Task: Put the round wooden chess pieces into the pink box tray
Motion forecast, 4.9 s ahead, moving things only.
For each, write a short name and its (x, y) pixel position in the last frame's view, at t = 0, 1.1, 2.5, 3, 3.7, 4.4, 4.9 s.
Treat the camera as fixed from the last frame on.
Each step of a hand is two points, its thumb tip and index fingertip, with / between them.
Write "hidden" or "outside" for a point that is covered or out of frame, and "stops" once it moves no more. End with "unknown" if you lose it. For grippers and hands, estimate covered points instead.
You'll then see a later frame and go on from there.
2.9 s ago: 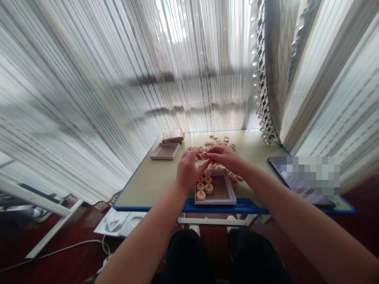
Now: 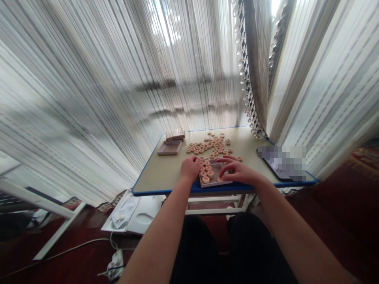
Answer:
round wooden chess piece with red character: (220, 179) (218, 180) (215, 181) stops

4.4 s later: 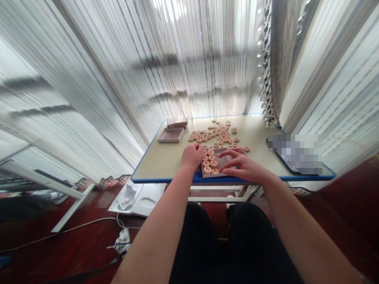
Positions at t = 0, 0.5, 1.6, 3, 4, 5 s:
left hand: (200, 147)/(203, 151) (201, 147)/(203, 151) (199, 146)/(202, 149) (197, 129)/(202, 124) (194, 137)/(196, 133) (206, 127)/(203, 126)
right hand: (223, 172)/(221, 173) (223, 172)/(221, 174) (238, 146)/(234, 145) (223, 126)/(224, 125) (230, 128)/(227, 128) (232, 122)/(226, 122)

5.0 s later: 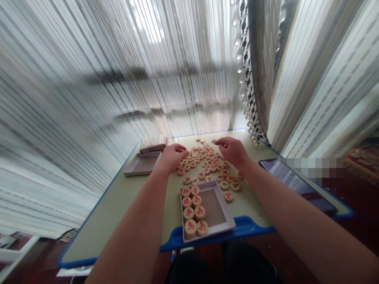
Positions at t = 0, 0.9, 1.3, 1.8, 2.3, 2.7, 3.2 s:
round wooden chess piece with red character: hidden (199, 157) (199, 156) (202, 156) (209, 204) (208, 225) (203, 226)
left hand: (189, 153)/(186, 151) (201, 160)/(200, 160) (199, 158)/(199, 158) (200, 153)/(197, 158) (188, 167)/(186, 170) (193, 210)/(189, 190) (199, 236)/(193, 186)
right hand: (220, 145)/(212, 145) (200, 161)/(200, 158) (200, 161)/(200, 156) (202, 159)/(200, 155) (210, 210)/(205, 197) (207, 233)/(204, 218) (205, 233)/(203, 219)

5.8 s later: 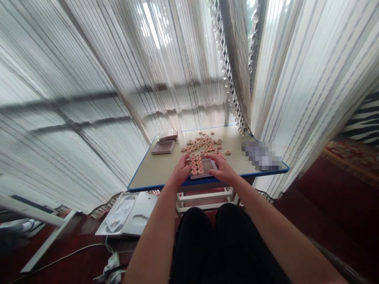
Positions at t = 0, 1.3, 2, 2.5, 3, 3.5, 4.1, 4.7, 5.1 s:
left hand: (190, 165)/(190, 153) (184, 159)/(190, 157) (183, 159)/(190, 158) (183, 160)/(189, 158) (184, 161)/(188, 157) (192, 161)/(191, 162) stops
right hand: (210, 170)/(204, 158) (193, 157)/(194, 160) (195, 157)/(193, 159) (198, 157)/(196, 158) (198, 155)/(197, 156) stops

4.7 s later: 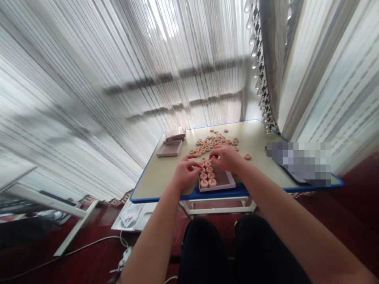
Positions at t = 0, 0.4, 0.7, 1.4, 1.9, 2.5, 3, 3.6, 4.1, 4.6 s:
left hand: (201, 168)/(202, 168) (201, 169)/(203, 169) (202, 168)/(203, 164) (200, 169)/(202, 163) (194, 166)/(198, 163) stops
right hand: (213, 158)/(210, 160) (213, 158)/(211, 160) (213, 157)/(211, 160) (216, 153)/(214, 154) (219, 159)/(218, 161) (217, 161)/(217, 162) (217, 159)/(216, 160) (227, 146)/(232, 144) (230, 151)/(227, 145) (232, 151)/(227, 146)

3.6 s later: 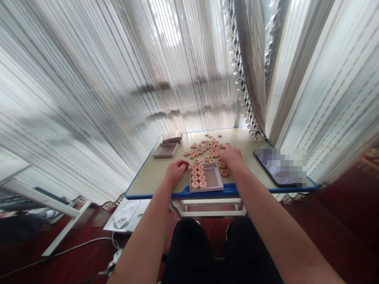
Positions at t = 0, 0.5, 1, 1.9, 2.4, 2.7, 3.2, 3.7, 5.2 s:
left hand: (185, 166)/(190, 165) (185, 166)/(189, 165) (185, 166)/(190, 166) (186, 166)/(191, 166) (195, 144)/(197, 144) (204, 144)/(204, 143) (201, 146)/(201, 148) (201, 146)/(201, 146) (191, 144)/(195, 142)
right hand: (219, 151)/(224, 149) (221, 155)/(219, 150) (223, 155)/(219, 150) (218, 152)/(220, 153) (218, 150)/(220, 152) (219, 149)/(220, 153) (217, 153)/(220, 156) (217, 153)/(215, 153) (207, 152)/(205, 152)

